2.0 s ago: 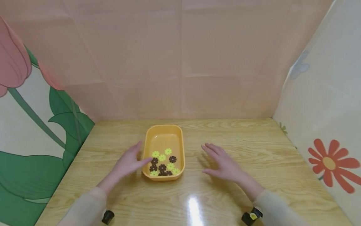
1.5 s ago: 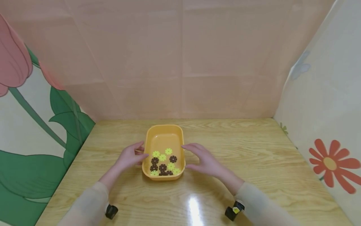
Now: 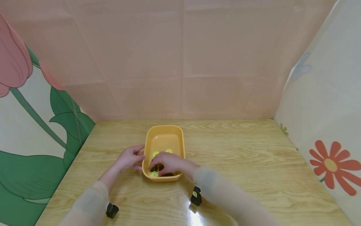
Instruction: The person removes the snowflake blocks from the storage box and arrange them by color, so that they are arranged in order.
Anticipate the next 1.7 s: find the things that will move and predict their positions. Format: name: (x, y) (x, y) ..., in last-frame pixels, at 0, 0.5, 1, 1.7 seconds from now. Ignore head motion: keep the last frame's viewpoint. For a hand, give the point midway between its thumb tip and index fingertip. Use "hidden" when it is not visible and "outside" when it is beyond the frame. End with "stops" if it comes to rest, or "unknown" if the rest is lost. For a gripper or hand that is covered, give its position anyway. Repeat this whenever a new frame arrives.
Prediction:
yellow snowflake block: (155, 174) (154, 174) (154, 174) (157, 162)
right hand: (160, 173) (160, 175) (161, 174) (165, 158)

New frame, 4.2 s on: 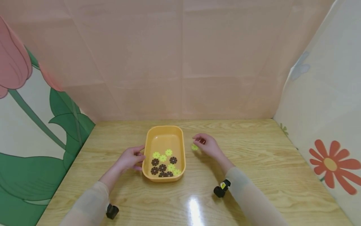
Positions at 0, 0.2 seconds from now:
right hand: (200, 141) (191, 141)

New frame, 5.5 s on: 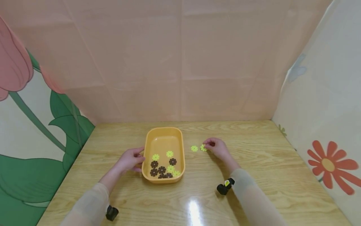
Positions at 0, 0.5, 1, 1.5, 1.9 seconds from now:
right hand: (211, 145) (210, 146) (211, 144) (212, 143) (199, 141)

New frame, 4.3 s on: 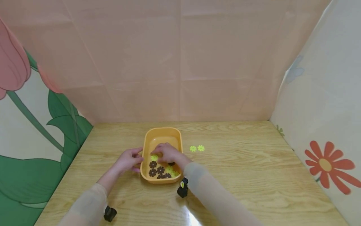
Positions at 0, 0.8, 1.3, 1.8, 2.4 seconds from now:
yellow snowflake block: (155, 158) (156, 160) (156, 160) (155, 159) (159, 151)
right hand: (160, 158) (162, 161) (162, 160) (162, 159) (166, 151)

